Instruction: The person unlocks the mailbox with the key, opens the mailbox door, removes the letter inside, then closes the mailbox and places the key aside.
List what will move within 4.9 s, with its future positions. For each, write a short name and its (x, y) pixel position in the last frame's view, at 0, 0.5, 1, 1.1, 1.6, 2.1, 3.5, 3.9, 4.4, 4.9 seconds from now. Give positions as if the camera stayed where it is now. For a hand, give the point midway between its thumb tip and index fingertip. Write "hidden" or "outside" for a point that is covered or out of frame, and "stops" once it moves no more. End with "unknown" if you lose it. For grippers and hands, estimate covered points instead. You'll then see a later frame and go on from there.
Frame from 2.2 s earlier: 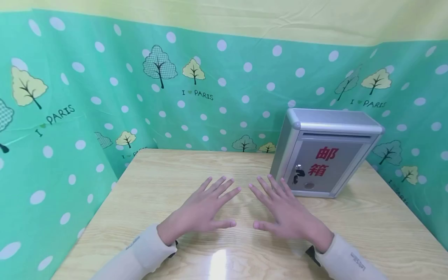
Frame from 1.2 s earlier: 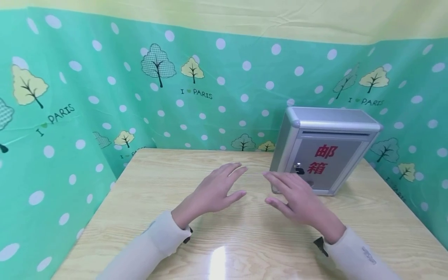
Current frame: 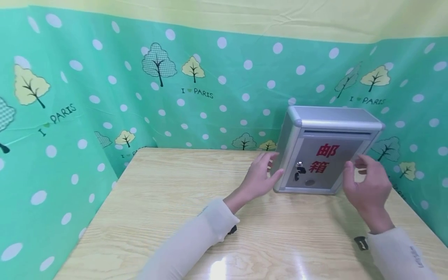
silver metal mailbox: (327, 151) (327, 151) (326, 150) (327, 150) (326, 150) (326, 151) (323, 138) (307, 134) (281, 134) (262, 139)
black-headed keys on a ring: (300, 171) (300, 171) (300, 171) (300, 171) (300, 171) (300, 171) (290, 161) (276, 156) (253, 155) (237, 158)
left hand: (280, 162) (286, 160) (285, 160) (285, 160) (285, 161) (285, 161) (275, 150) (261, 146) (237, 145) (222, 149)
right hand: (356, 159) (368, 158) (357, 158) (357, 158) (357, 159) (357, 162) (354, 151) (338, 147) (312, 146) (290, 149)

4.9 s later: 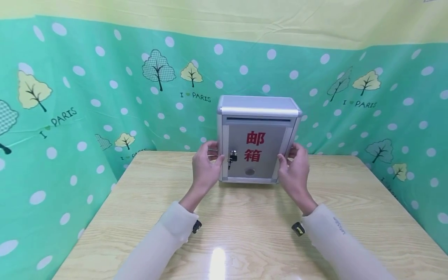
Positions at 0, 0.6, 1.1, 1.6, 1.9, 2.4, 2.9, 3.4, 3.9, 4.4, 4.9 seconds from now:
right hand: (284, 150) (278, 153) (278, 155) (277, 155) (278, 154) (257, 156) (232, 163) (225, 164) (222, 165) stops

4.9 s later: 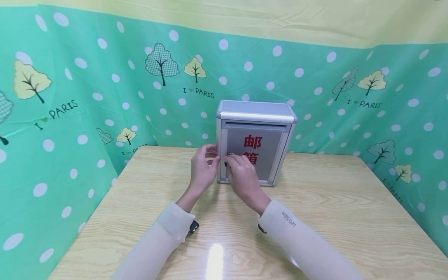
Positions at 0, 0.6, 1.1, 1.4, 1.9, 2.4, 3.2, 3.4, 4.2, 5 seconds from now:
black-headed keys on a ring: (229, 160) (230, 161) (229, 161) (229, 160) (229, 160) (229, 161) (232, 167) (233, 170) (244, 183) (261, 196)
right hand: (223, 162) (225, 159) (226, 159) (226, 159) (227, 159) (227, 159) (230, 167) (232, 171) (243, 185) (262, 196)

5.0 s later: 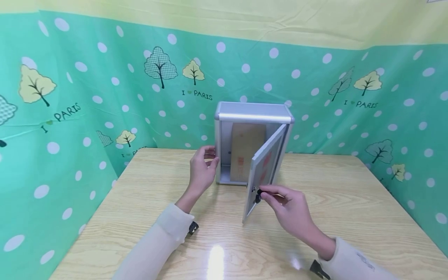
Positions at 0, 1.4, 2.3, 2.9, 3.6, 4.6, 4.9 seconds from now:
black-headed keys on a ring: (259, 195) (295, 205) stops
brown paper envelope: (246, 152) (246, 152) (246, 152) (252, 155) (257, 154) (240, 153) (222, 144)
left hand: (214, 154) (214, 154) (241, 160) (240, 147) (242, 148) (220, 149) (199, 137)
right hand: (259, 195) (297, 202) stops

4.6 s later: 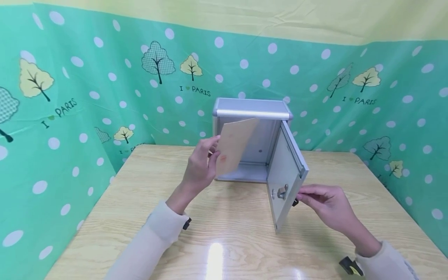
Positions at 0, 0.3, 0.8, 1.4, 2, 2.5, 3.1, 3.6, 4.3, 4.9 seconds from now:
black-headed keys on a ring: (295, 201) (295, 201) (295, 201) (294, 201) (293, 202) (293, 201) (292, 201) (290, 200) (266, 196) (247, 186)
brown paper envelope: (234, 146) (217, 138) (186, 131) (186, 153) (191, 179) (191, 185) (196, 194) stops
left hand: (217, 145) (196, 133) (162, 122) (168, 141) (176, 162) (178, 166) (207, 154) (211, 152) stops
right hand: (297, 198) (297, 197) (297, 197) (296, 198) (295, 198) (295, 197) (294, 198) (291, 198) (269, 195) (247, 187)

